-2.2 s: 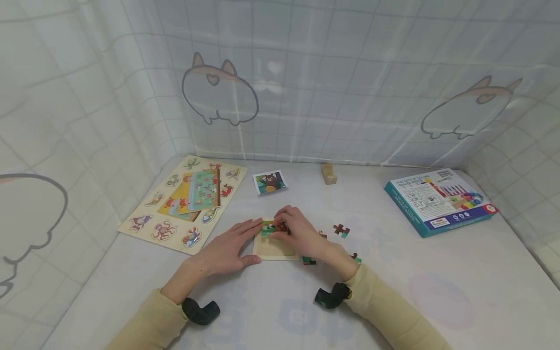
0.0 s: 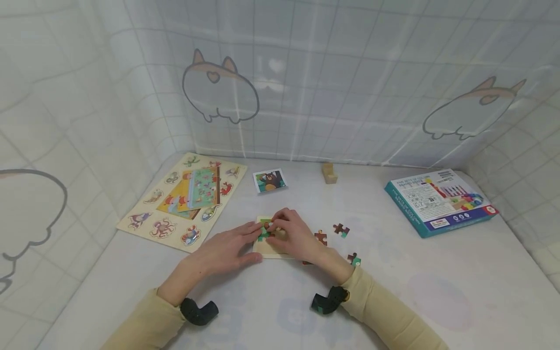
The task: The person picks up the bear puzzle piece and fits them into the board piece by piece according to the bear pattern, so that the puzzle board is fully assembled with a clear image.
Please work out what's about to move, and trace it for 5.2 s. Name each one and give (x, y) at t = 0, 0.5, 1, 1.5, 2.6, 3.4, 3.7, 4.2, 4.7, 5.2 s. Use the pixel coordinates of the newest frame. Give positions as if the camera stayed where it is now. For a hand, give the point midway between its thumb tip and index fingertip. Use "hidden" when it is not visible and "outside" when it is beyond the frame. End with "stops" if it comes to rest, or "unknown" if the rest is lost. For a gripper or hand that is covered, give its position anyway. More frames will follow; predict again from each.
right hand: (259, 238) (264, 236) (271, 228) (272, 228) (299, 222) (317, 233) (317, 240) stops

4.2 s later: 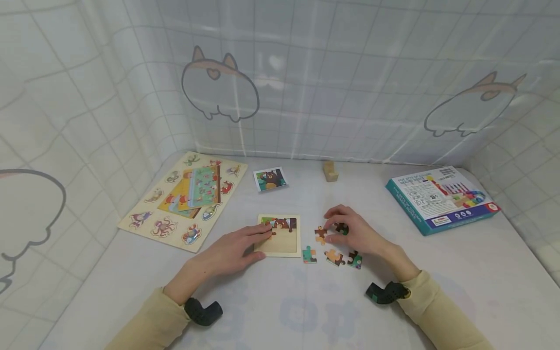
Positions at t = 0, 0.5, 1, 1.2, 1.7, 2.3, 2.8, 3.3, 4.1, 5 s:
brown and orange jigsaw piece: (321, 234) (321, 234) (321, 233) (322, 232) (319, 229) (296, 224) (280, 228) (278, 231) stops
right hand: (318, 238) (319, 237) (318, 236) (319, 234) (316, 229) (292, 226) (278, 229) (276, 234) stops

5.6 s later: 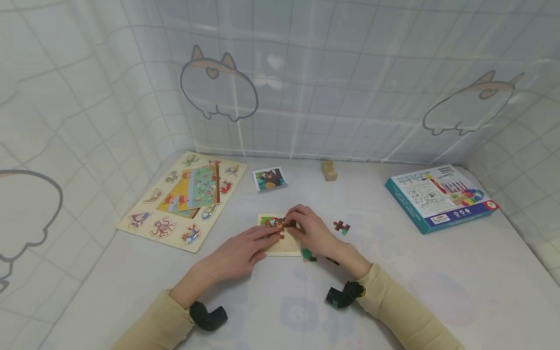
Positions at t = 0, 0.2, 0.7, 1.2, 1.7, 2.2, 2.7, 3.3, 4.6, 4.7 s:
dark brown jigsaw piece with teal corner: (341, 227) (341, 227) (341, 227) (341, 227) (341, 227) (341, 227) (342, 225) (342, 224) (337, 221) (331, 221)
right hand: (278, 229) (279, 227) (279, 227) (279, 227) (289, 224) (332, 222) (338, 232) (338, 228) (335, 225) (329, 225)

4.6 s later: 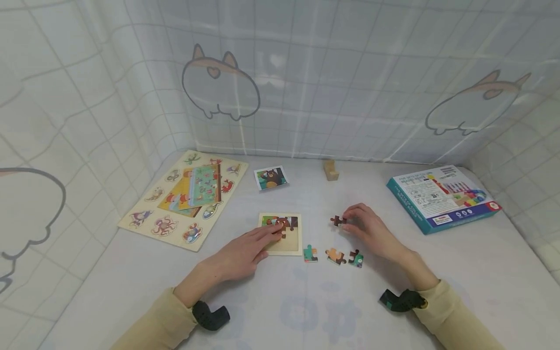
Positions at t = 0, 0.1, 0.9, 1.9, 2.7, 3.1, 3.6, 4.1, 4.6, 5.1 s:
dark brown jigsaw piece with teal corner: (339, 221) (333, 221) (296, 222) (292, 229) stops
right hand: (336, 225) (331, 225) (294, 224) (287, 236) (286, 235) (287, 236) (288, 237) (289, 238) (290, 237) (305, 249)

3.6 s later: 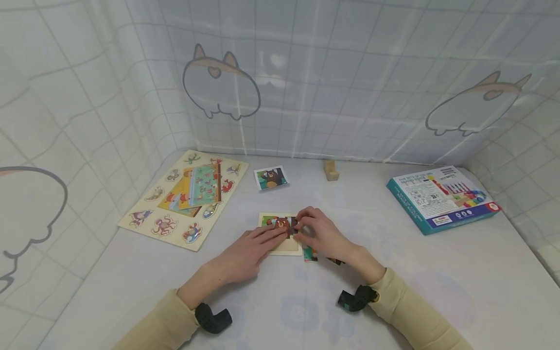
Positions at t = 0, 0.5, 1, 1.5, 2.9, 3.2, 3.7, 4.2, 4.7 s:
teal jigsaw piece with orange patch: (311, 254) (311, 254) (311, 254) (311, 254) (311, 251) (311, 250) (312, 248) (301, 238) (280, 235)
right hand: (288, 237) (289, 238) (290, 237) (305, 249) (308, 259) (308, 257) (308, 254) (299, 248) (276, 242)

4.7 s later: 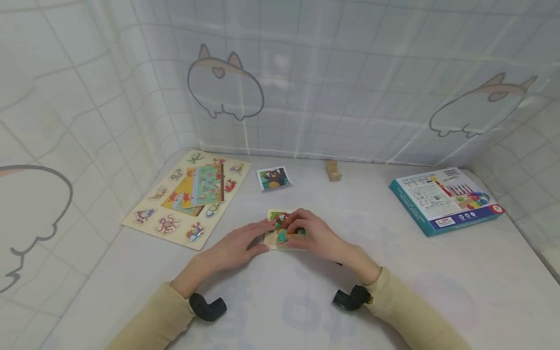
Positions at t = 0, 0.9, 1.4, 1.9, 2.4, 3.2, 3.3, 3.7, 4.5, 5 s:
right hand: (279, 242) (271, 243) (270, 241) (270, 242) (277, 235) (283, 232) (283, 231) (283, 230) (285, 228) (314, 229)

